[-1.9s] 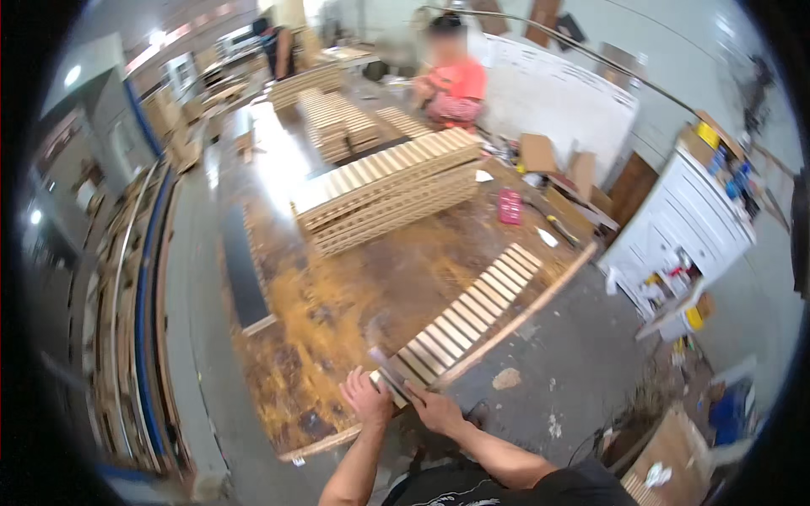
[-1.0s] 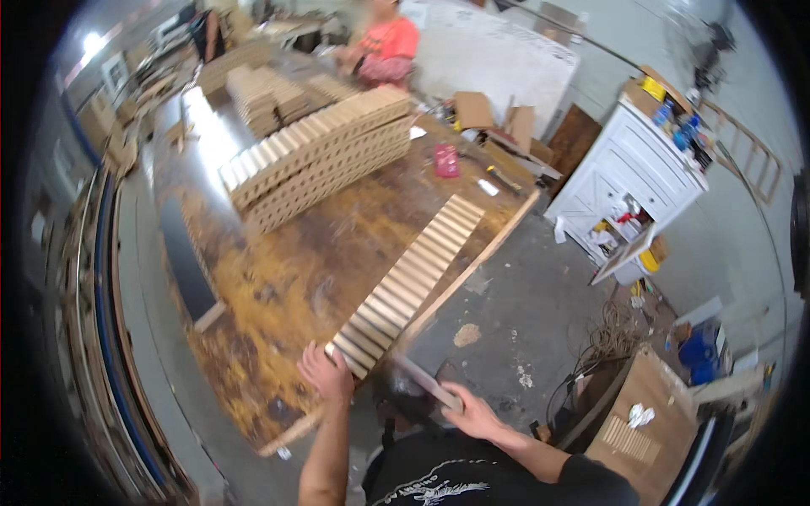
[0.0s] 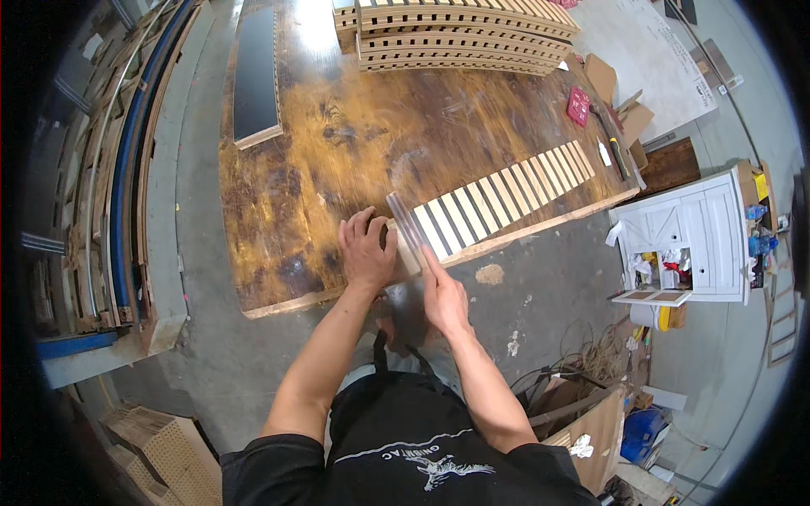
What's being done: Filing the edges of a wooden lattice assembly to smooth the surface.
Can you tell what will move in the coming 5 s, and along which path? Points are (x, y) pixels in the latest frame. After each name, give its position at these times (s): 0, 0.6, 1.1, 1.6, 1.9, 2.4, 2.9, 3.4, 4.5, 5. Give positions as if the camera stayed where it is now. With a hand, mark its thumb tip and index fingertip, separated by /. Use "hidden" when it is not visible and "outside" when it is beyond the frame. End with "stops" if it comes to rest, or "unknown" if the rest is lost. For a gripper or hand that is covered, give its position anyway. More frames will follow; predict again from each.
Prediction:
flat hand file with wooden handle: (411, 235) (428, 271) (433, 277) (429, 255) (419, 278) (415, 274) (414, 267) (474, 346) (546, 322) (511, 271)
slatted wooden lattice panel: (491, 204) (492, 205) (493, 204) (495, 201) (495, 205) (493, 204) (494, 203) (498, 203) (442, 191) (461, 185)
left hand: (394, 231)/(384, 220) (392, 230)/(382, 219) (391, 230)/(382, 218) (390, 236)/(377, 217) (388, 236)/(381, 223) (387, 235)/(379, 224) (387, 233)/(380, 223) (394, 239)/(388, 216) (504, 250)/(511, 218) (510, 220)/(504, 199)
right hand: (433, 279)/(430, 257) (447, 308)/(444, 283) (449, 312)/(449, 286) (447, 299)/(447, 276) (437, 319)/(434, 296) (435, 313)/(432, 292) (433, 309)/(430, 285) (482, 378)/(485, 361) (525, 346)/(539, 335) (494, 303)/(509, 286)

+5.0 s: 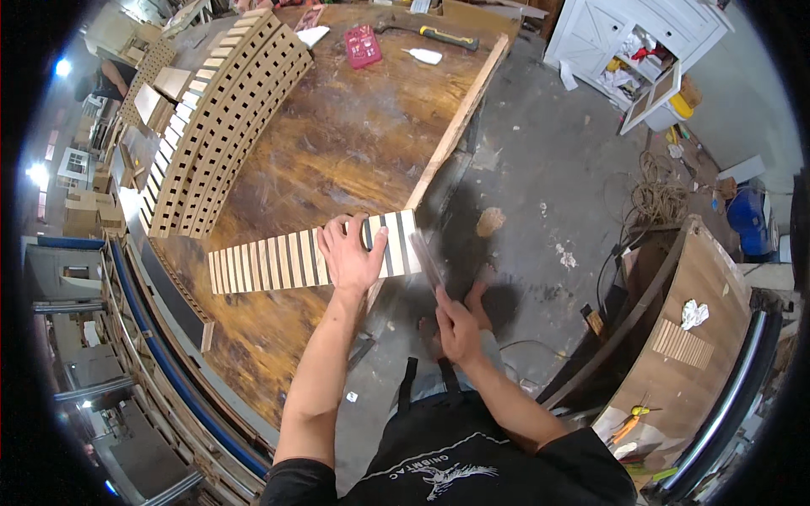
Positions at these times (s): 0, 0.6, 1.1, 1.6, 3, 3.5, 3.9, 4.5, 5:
flat hand file with wooden handle: (430, 269) (421, 232) (434, 265) (438, 292) (350, 359) (248, 353) (196, 317) (171, 299) (174, 300)
slatted wooden lattice panel: (310, 257) (310, 255) (310, 258) (309, 258) (274, 336) (215, 349) (170, 316) (158, 298) (161, 300)
left hand: (383, 231)/(363, 216) (382, 233)/(361, 217) (379, 235)/(360, 219) (382, 233)/(360, 216) (332, 394)/(318, 381) (257, 384)/(251, 376) (222, 359)/(211, 348) (201, 333)/(190, 331) (210, 337)/(193, 339)
right hand: (439, 311)/(438, 286) (434, 273)/(432, 246) (451, 297)/(444, 275) (455, 327)/(444, 306) (373, 390)/(365, 374) (281, 376)/(277, 363) (228, 324)/(227, 314) (202, 299)/(201, 294) (205, 304)/(204, 292)

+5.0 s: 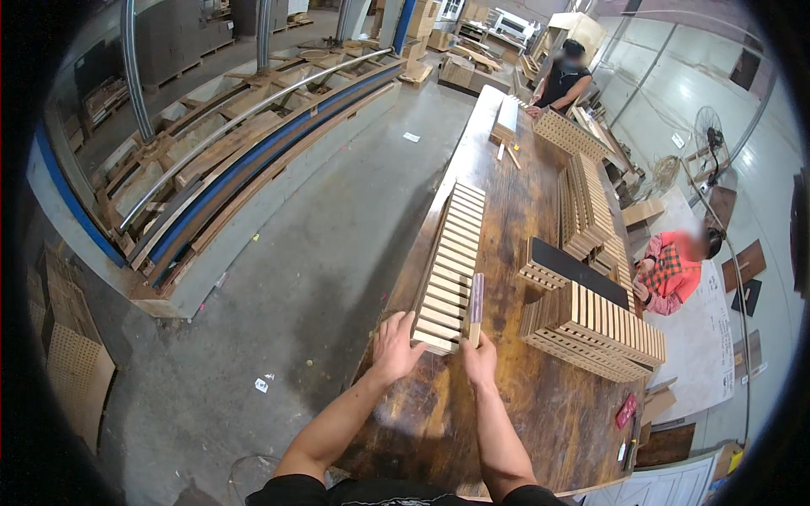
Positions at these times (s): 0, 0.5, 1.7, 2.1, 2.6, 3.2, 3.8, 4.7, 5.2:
flat hand file with wooden handle: (476, 309) (462, 312) (511, 407) stops
slatted wooden lattice panel: (453, 259) (457, 258) (466, 417) (465, 426) (451, 435) (431, 443) (432, 443) (462, 321) (455, 264)
left hand: (420, 341)/(410, 309) (421, 346)/(415, 317) (347, 451)/(338, 435) (342, 458)/(334, 441) (340, 445)/(334, 431) (330, 425)/(334, 432) (331, 429)/(335, 433) (424, 406)/(416, 379) (439, 340)/(433, 312)
right hand: (461, 339)/(465, 328) (448, 340)/(455, 326) (576, 372)/(591, 346) (563, 388)/(579, 366) (562, 400)/(574, 379) (562, 431)/(562, 400) (559, 416)/(551, 389) (461, 366)/(475, 348) (458, 316)/(467, 302)

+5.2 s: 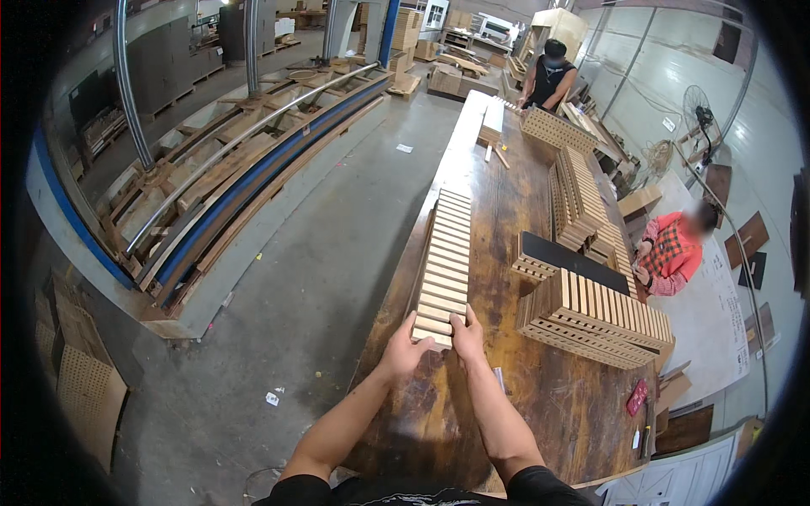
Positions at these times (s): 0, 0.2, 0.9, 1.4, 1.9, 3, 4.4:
flat hand file with wooden handle: (500, 382) (500, 382) (500, 382) (500, 382) (513, 399) (608, 450) (619, 493)
slatted wooden lattice panel: (620, 307) (620, 307) (620, 307) (620, 307) (620, 307) (620, 307) (561, 441)
left hand: (434, 336)/(427, 310) (436, 324)/(432, 301) (413, 347)/(409, 317) (409, 339)/(408, 317) (390, 415)/(387, 398) (548, 424)/(544, 419) (537, 449)/(546, 437)
right hand: (453, 313)/(462, 300) (455, 302)/(463, 290) (435, 350)/(445, 323) (436, 345)/(444, 320) (484, 408)/(508, 390) (541, 467)/(547, 454) outside/(586, 502)

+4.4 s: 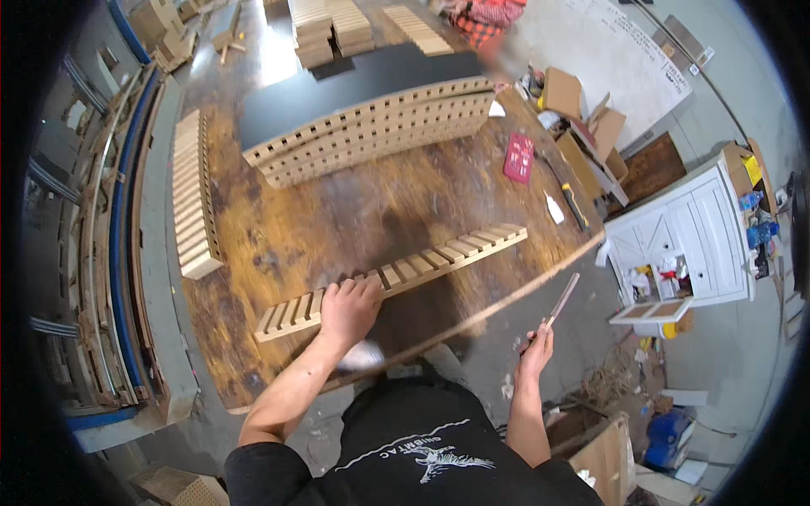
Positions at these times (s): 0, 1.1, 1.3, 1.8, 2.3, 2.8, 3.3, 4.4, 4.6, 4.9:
flat hand file with wooden handle: (558, 307) (541, 316) (543, 311) (535, 308) (502, 308) (507, 312) (505, 329) (501, 328) (502, 305) (494, 368)
slatted wooden lattice panel: (392, 278) (407, 306) (405, 311) (398, 321) (413, 317) (425, 316) (420, 317) (416, 317) (415, 317) (408, 319)
left hand: (380, 299)/(377, 281) (462, 308)/(458, 280) (460, 309)/(449, 284) (478, 294)/(463, 272) (460, 292)/(451, 283) stops
right hand: (545, 325)/(541, 318) (529, 340)/(527, 330) (533, 337)/(529, 328) (528, 336)/(526, 324) (493, 344)/(496, 321) (488, 351)/(491, 329) (487, 359)/(489, 338) (489, 363)/(490, 343) (485, 342)/(488, 320) (497, 392)/(498, 374)

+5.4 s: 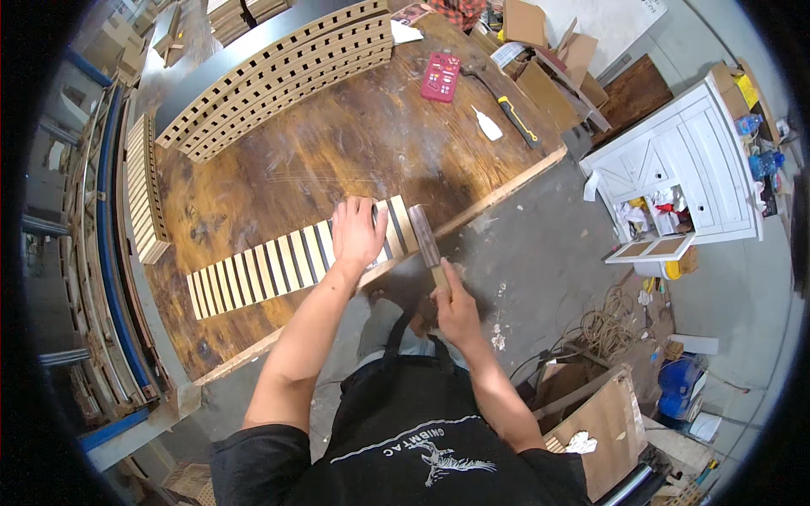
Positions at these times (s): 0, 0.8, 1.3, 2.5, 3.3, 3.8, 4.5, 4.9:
flat hand file with wooden handle: (428, 247) (419, 248) (407, 212) (420, 266) (496, 316) (405, 251) (397, 250) (403, 262)
left hand: (385, 209)/(374, 201) (393, 215)/(383, 205) (390, 214)/(380, 207) (391, 215)/(380, 207) (423, 271)/(429, 233) (372, 234)/(357, 208) stops
right hand: (444, 286)/(446, 259) (429, 291)/(432, 263) (421, 260)/(422, 231) (431, 301)/(433, 275) (480, 348)/(496, 330) (419, 296)/(424, 268) (411, 291)/(411, 268) (412, 296)/(411, 271)

